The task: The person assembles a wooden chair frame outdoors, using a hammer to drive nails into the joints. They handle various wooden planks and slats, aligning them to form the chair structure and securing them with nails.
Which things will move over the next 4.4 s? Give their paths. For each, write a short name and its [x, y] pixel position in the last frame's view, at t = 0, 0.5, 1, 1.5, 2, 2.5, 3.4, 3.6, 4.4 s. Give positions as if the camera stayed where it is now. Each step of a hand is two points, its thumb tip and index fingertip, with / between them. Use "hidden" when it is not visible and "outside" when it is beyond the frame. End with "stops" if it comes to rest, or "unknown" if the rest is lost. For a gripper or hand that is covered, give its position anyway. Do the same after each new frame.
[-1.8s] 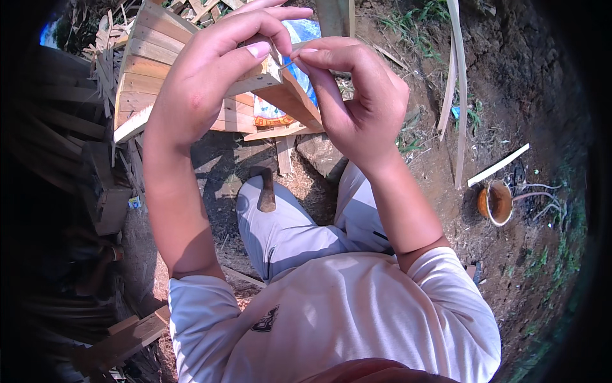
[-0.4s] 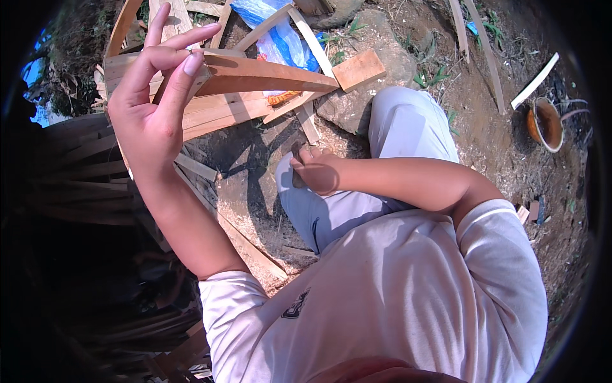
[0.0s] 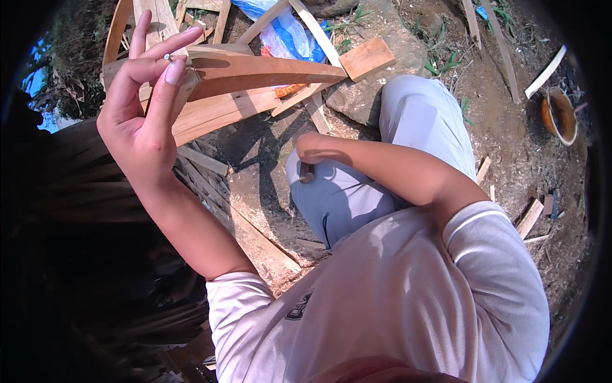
metal nail: [168, 57] [170, 57] [189, 49] [210, 42] [180, 56] [172, 66] [230, 39] [231, 34] [227, 29]
dark-handled hatchet: [307, 169] [308, 163] [352, 160] [416, 80] [364, 58] [326, 40] [280, 29] [263, 46] [232, 20]
left hand: [183, 58]/[185, 70] [178, 60]/[180, 70] [188, 57]/[190, 67] [194, 56]/[197, 66] [183, 60]/[188, 73] [178, 64]/[179, 82] [199, 64]/[198, 68] [199, 62]/[199, 63] [198, 56]/[194, 57]
right hand: [307, 163]/[308, 159] [302, 154]/[306, 155] [359, 193]/[365, 182] [409, 111]/[413, 107] [362, 118]/[358, 101] [344, 109]/[334, 88] [331, 112]/[336, 89] [330, 110]/[338, 97] [334, 80]/[343, 76]

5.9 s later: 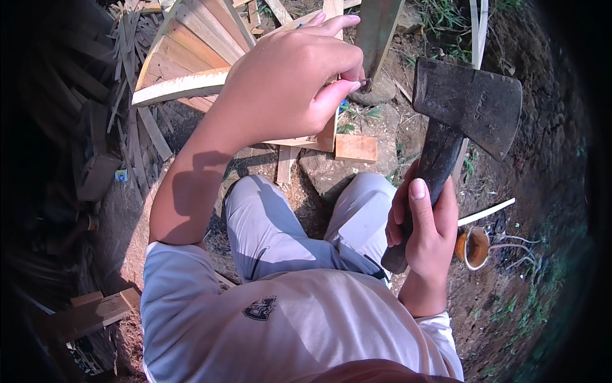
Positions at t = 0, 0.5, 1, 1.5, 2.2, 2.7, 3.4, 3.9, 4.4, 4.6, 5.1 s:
metal nail: [364, 80] [365, 79] [363, 80] [350, 97] [350, 97] [350, 97] [350, 97] [350, 97] [350, 97] [350, 97] [341, 126]
dark-handled hatchet: [445, 142] [455, 144] [436, 135] [434, 39] [385, 63] [371, 18] [384, 3] [368, 9] [385, 79] [375, 68] [354, 92]
slatted wooden chair frame: [210, 53] [210, 53] [210, 53] [210, 53] [210, 53] [210, 53] [210, 53] [210, 53] [210, 53] [227, 91] [214, 107]
small wooden block: [356, 147] [356, 147] [356, 147] [356, 147] [356, 147] [366, 146] [296, 190] [160, 247] [156, 251] stops
left hand: [339, 77]/[341, 77] [349, 78]/[344, 77] [345, 82]/[344, 79] [297, 54]/[323, 46] [321, 165]/[334, 158] [362, 150]/[364, 132] [291, 208]/[271, 181] [169, 246]/[155, 250] [129, 179]/[136, 170] [132, 115]/[151, 93] [129, 96]/[143, 78]
right hand: [418, 178]/[408, 177] [420, 182]/[409, 179] [401, 170]/[399, 167] [390, 49]/[400, 58] [335, 14]/[355, 22] [332, 15]/[358, 30] [356, 7]/[364, 20] [343, 9]/[359, 29] [341, 18]/[351, 28] [326, 26]/[337, 31] [326, 28]/[340, 40]

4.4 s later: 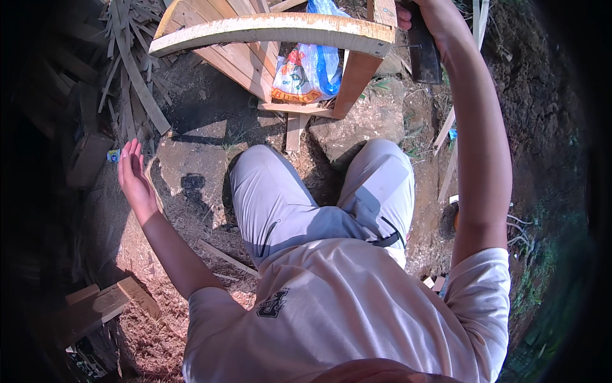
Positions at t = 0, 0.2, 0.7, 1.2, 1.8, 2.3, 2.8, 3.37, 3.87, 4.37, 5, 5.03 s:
metal nail: [400, 47] [400, 47] [389, 74] [405, 129] [400, 230] [375, 245] [362, 155] [362, 116] [336, 116] [342, 92] [358, 94] [361, 95]
dark-handled hatchet: [422, 40] [417, 29] [409, 42] [439, 33] [507, 95] [536, 177] [525, 161] [507, 138] [509, 131] [515, 129] [528, 143] [529, 143]
slatted wooden chair frame: [268, 36] [259, 35] [246, 47] [257, 54] [243, 88] [331, 51] [392, 61] [410, 56] [407, 38] [426, 38] [437, 39] [439, 38]
left hand: [125, 150]/[132, 141] [141, 63]/[161, 45] [141, 39]/[157, 25] [124, 46]/[147, 22] [114, 42]/[141, 24] outside outside outside outside outside outside outside
right hand: outside outside outside [408, 10]/[411, 19] [450, 94]/[459, 109] [494, 165]/[492, 166] [483, 154]/[482, 155] [474, 131]/[471, 134] [483, 143]/[467, 118] [480, 136]/[472, 115] [484, 137]/[484, 120] [485, 137]/[485, 121]

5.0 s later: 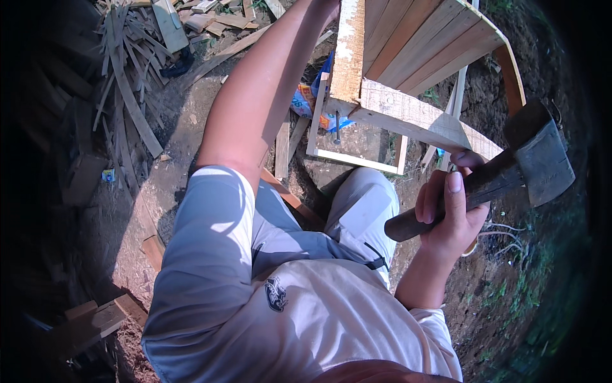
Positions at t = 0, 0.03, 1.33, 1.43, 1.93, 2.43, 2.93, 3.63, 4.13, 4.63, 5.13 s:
metal nail: [338, 126] [340, 127] hidden hidden hidden [345, 27] [334, 112] [308, 100] [288, 91] [294, 103] [292, 104]
dark-handled hatchet: [499, 175] [500, 175] [507, 86] [505, 83] [503, 89] [487, 92] [472, 167] [472, 154] [470, 142] [463, 154] [462, 156]
slatted wooden chair frame: [411, 72] [414, 71] [403, 62] [400, 59] [400, 69] [389, 71] [388, 83] [391, 83] [399, 87] [389, 83] [389, 84]
long reddish wooden post: [292, 201] [292, 201] [292, 201] [287, 197] [241, 189] [209, 135] [206, 138] [279, 156] [308, 137] [327, 133] [318, 132]
left hand: outside outside [295, 195]/[295, 192] [296, 193]/[295, 191] [224, 186]/[230, 179] [229, 159]/[223, 147] [274, 139]/[266, 125] [315, 143]/[308, 138] [311, 142]/[301, 131] [320, 140]/[309, 126] [315, 138]/[304, 127]
right hand: [452, 173]/[454, 155] [453, 173]/[456, 155] [493, 61]/[483, 53] [487, 61]/[477, 51] [487, 63]/[477, 51] [444, 87]/[441, 60] [424, 159]/[431, 135] [418, 145]/[425, 121] [411, 137]/[415, 109] [408, 149]/[415, 120] [409, 153]/[418, 123]

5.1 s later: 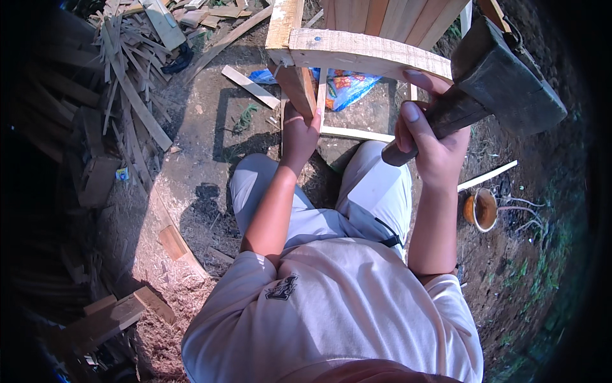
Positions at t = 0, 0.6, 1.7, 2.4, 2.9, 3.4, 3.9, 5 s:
metal nail: [276, 72] [273, 71] [291, 64] [294, 65] [331, 58] [367, 69] [369, 69] [360, 74]
dark-handled hatchet: [464, 107] [464, 106] [478, 107] [480, 111] [477, 115] [488, 118] stops
slatted wooden chair frame: [373, 40] [371, 41] [377, 45] [383, 45] [380, 40] [381, 13] stops
long reddish wooden post: [299, 92] [302, 91] [318, 90] [319, 92] [339, 83] [305, 80] [298, 94] [319, 76]
left hand: [317, 112]/[306, 103] [321, 113]/[310, 101] [325, 125]/[319, 129] [327, 125]/[322, 130] [323, 139]/[318, 124] [337, 95]/[316, 31] [367, 79]/[301, 11] [348, 73]/[306, 18]
right hand: [406, 109]/[411, 76] [402, 108]/[408, 75] [417, 108]/[425, 70] [422, 110]/[434, 75] [434, 108]/[439, 71] [440, 116]/[449, 85] [441, 115]/[449, 82] [437, 121]/[452, 83]

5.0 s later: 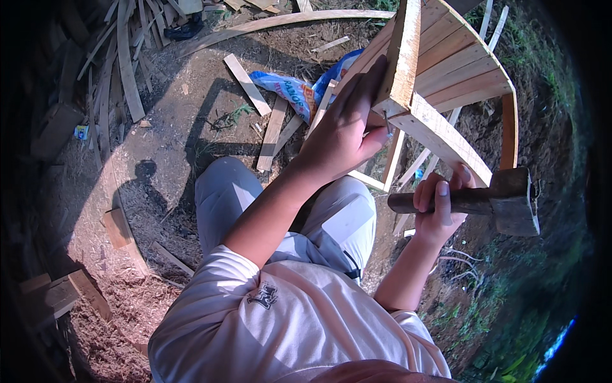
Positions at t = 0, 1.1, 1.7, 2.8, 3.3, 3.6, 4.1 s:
metal nail: [387, 124] [399, 124] [387, 119] [383, 115] [391, 122] [383, 114] [373, 119]
slatted wooden chair frame: [435, 81] [436, 78] [433, 76] [433, 71] [440, 78] [437, 96] [430, 90]
long reddish wooden post: [368, 120] [361, 123] [366, 120] [361, 113] [365, 107] [364, 101] [360, 102]
left hand: [385, 123]/[383, 61] [388, 137]/[368, 101] [377, 116]/[380, 89] [392, 134]/[392, 75] [400, 126]/[388, 99] [392, 118]/[393, 82] [390, 120]/[388, 88]
right hand: [438, 187]/[462, 163] [444, 187]/[462, 164] [441, 184]/[457, 161] [447, 178]/[461, 154] [448, 183]/[464, 161] [446, 181]/[464, 158] [438, 183]/[459, 160]

